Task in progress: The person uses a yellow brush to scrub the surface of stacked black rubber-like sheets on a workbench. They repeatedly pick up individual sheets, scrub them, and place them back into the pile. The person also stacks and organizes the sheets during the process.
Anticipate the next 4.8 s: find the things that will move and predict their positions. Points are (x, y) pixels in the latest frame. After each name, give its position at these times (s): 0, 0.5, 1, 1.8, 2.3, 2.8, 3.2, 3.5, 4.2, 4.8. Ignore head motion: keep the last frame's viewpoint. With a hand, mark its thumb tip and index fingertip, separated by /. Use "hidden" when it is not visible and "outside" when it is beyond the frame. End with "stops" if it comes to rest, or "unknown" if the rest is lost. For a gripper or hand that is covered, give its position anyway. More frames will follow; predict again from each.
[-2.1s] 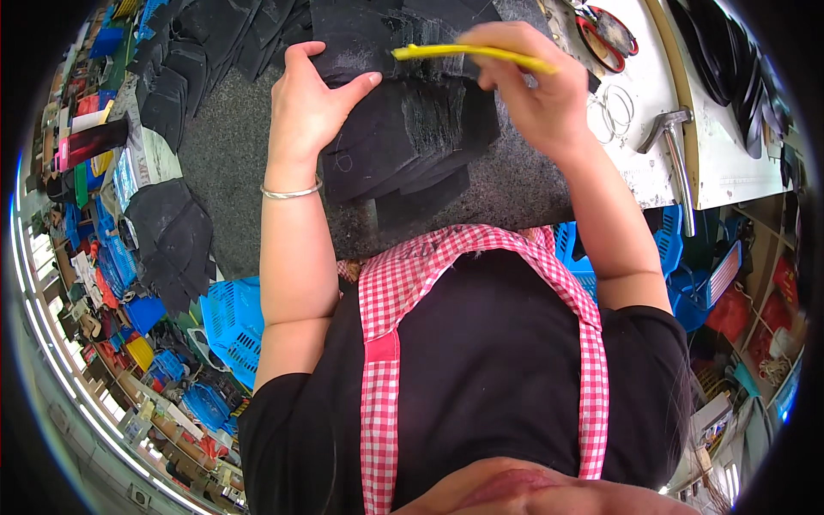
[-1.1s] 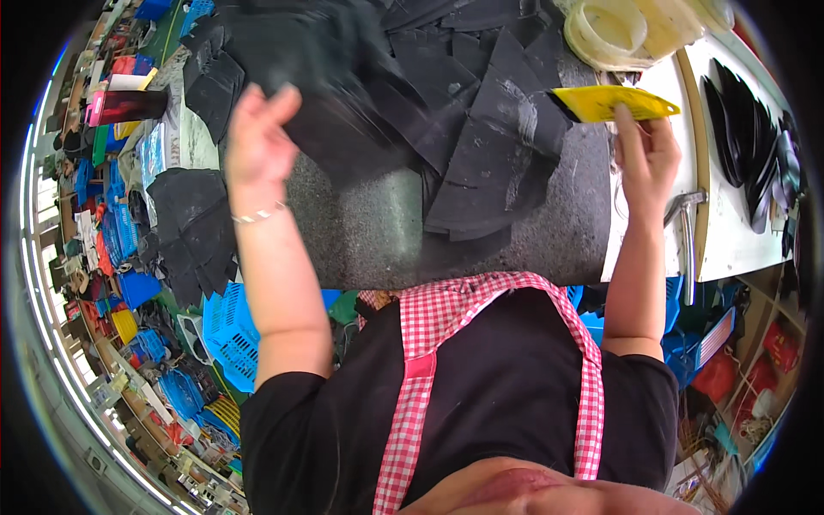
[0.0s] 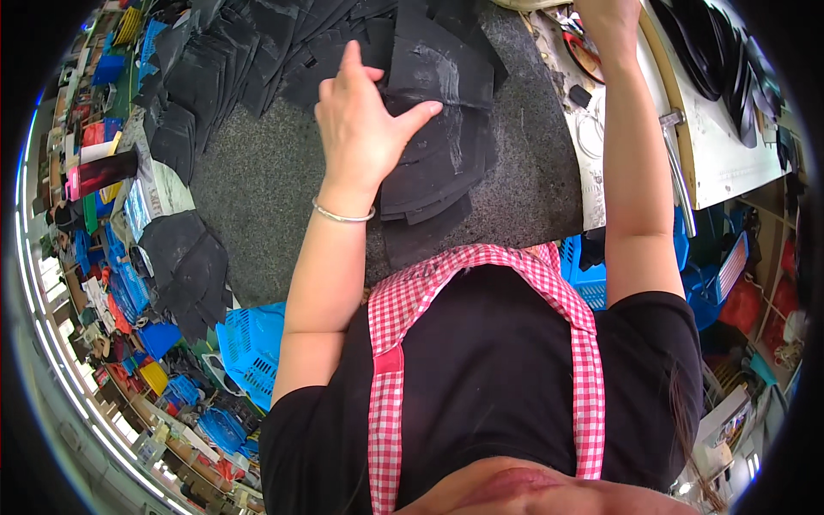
yellow brush: hidden hidden hidden hidden hidden hidden hidden hidden (448, 44) (482, 155)
small bunch of black sheets: (438, 109) (436, 109) (362, 127) (371, 116) (365, 115) (368, 110) (380, 115) (384, 115) (389, 121) (395, 124)
left hand: (428, 107)/(347, 42) (426, 105)/(408, 65) (321, 128)/(317, 110) (349, 103)/(309, 89) (343, 95)/(314, 81) (344, 88)/(322, 74) (357, 110)/(338, 81) (379, 115)/(351, 91) (387, 117)/(357, 91) (390, 120)/(357, 96)
right hand: outside outside (423, 90)/(416, 69) (467, 108)/(470, 87) (453, 103)/(458, 84) (443, 111)/(441, 98) (483, 44)/(499, 28) outside (453, 40)/(458, 40) (481, 147)/(478, 137)

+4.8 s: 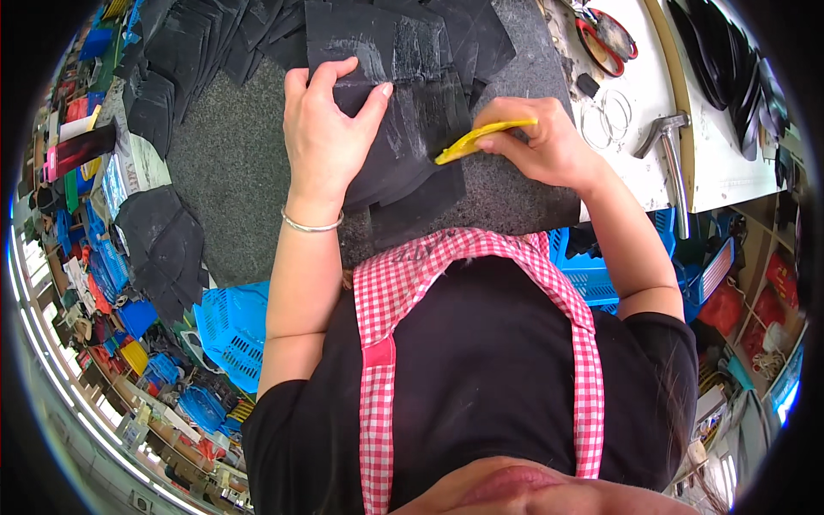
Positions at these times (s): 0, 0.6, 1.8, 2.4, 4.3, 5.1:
yellow brush: (483, 136) (484, 50) (453, 5) (509, 5) hidden hidden
left hand: (384, 92)/(350, 65) (385, 90)/(350, 64) (381, 90)/(350, 65) (378, 77)/(337, 62) (310, 67)/(305, 55) (331, 50)/(323, 26)
right hand: (482, 128)/(480, 116) (485, 53)/(479, 46) outside (517, 3)/(517, 11) outside outside

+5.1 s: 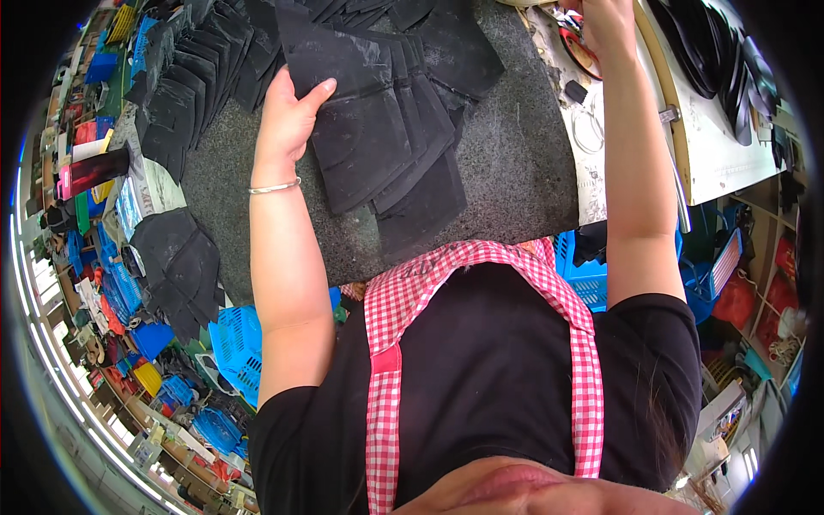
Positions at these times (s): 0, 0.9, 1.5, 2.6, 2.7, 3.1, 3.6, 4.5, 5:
yellow brush: hidden (450, 73) (420, 76) outside outside outside (481, 6) (471, 130) (460, 170)
small bunch of black sheets: (360, 109) (377, 110) (376, 114) hidden hidden hidden hidden hidden hidden
left hand: (333, 77)/(323, 55) (336, 86)/(307, 73) (337, 87)/(308, 72) (139, 88)/(124, 94) (209, 59)/(186, 65) (376, 104)/(327, 77) (359, 111)/(322, 82) (362, 109)/(334, 85) (362, 109)/(336, 84)
right hand: outside (444, 99)/(440, 90) (423, 89)/(425, 82) outside outside outside outside (469, 128)/(462, 119) (463, 157)/(449, 150)

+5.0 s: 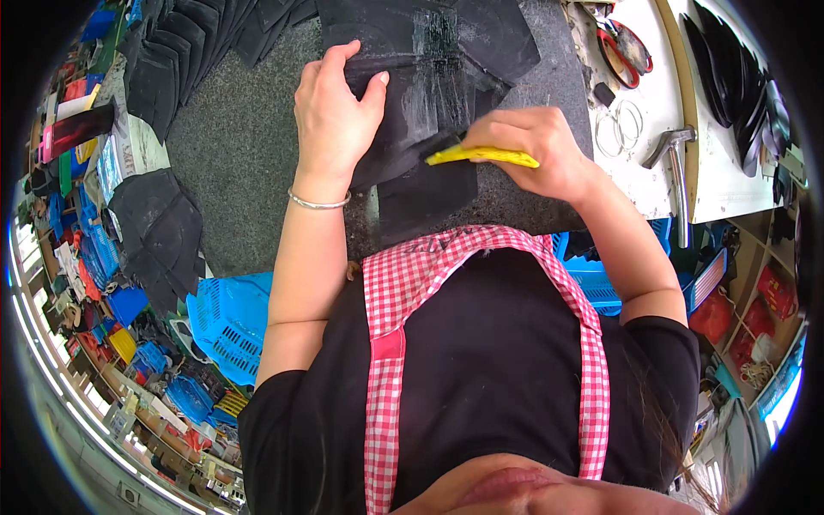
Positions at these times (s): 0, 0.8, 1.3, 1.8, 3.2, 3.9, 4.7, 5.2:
yellow brush: (482, 156) (499, 146) (514, 74) (593, 64) hidden (575, 32) (571, 55) (584, 115)
small bunch of black sheets: (402, 75) (399, 75) (359, 80) (132, 105) hidden hidden hidden hidden
small bunch of black sheets: hidden hidden hidden (421, 126) (471, 66) (488, 81) stops
left hand: (379, 76)/(353, 46) (378, 77)/(352, 49) (345, 94)/(294, 62) (113, 108)/(95, 111) (472, 57)/(443, 23) (485, 72)/(476, 45) stops
right hand: (486, 143)/(474, 133) (502, 135)/(495, 122) (511, 81)/(513, 73) (593, 65)/(590, 56) outside (573, 35)/(569, 32) (577, 65)/(577, 62) (580, 115)/(575, 104)

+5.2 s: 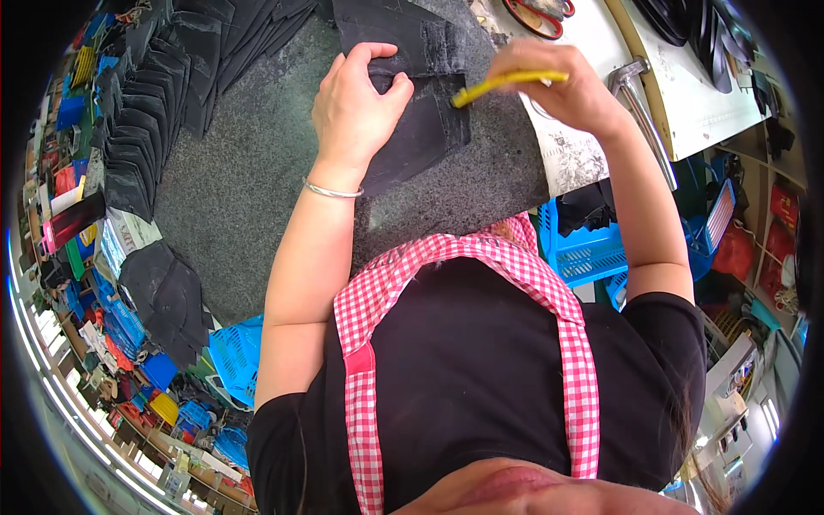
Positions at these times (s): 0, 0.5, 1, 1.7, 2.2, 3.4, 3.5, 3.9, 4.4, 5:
yellow brush: (506, 82) (489, 128) outside outside stops
large stack of black sheets: (163, 299) (163, 299) (163, 299) (170, 284) (171, 294) (249, 152) (249, 146) (248, 133) (233, 164) (244, 154)
small bunch of black sheets: (412, 80) (410, 81) outside outside outside hidden hidden hidden hidden hidden
right hand: (505, 84)/(494, 74) (492, 121)/(486, 111) outside (297, 47)/(265, 30) (195, 289)/(155, 261) (297, 87)/outside (274, 114)/(312, 25) (264, 70)/(326, 7) (255, 112)/(254, 92) (259, 98)/(299, 39)

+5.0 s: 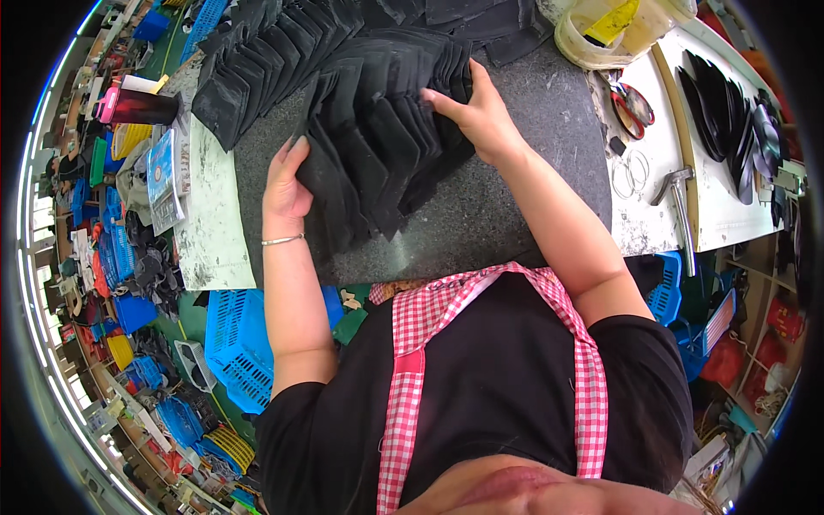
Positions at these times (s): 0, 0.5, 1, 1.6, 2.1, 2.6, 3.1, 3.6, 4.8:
yellow brush: (613, 22) (613, 22) (613, 22) (613, 22) (613, 22) (613, 22) (603, 35) (596, 36) (405, 61)
large stack of black sheets: (384, 131) (458, 122) (477, 120) (430, 143) (511, 171) (439, 165) (454, 153) (461, 149) (408, 165)
left hand: (299, 141)/(316, 126) (426, 88)/(410, 61) (390, 109)/(390, 83) (315, 152)/(333, 128) (419, 124)/(426, 103) (355, 148)/(335, 124) (349, 146)/(328, 132) (345, 148)/(329, 137) (356, 144)/(335, 131)
right hand: (429, 92)/(460, 64) (529, 117)/(547, 61) (547, 127)/(564, 89) (527, 111)/(547, 111) (577, 165)/(618, 113) (467, 146)/(439, 85) (618, 21)/(648, 19) (620, 36)/(626, 38) (414, 56)/(413, 57)

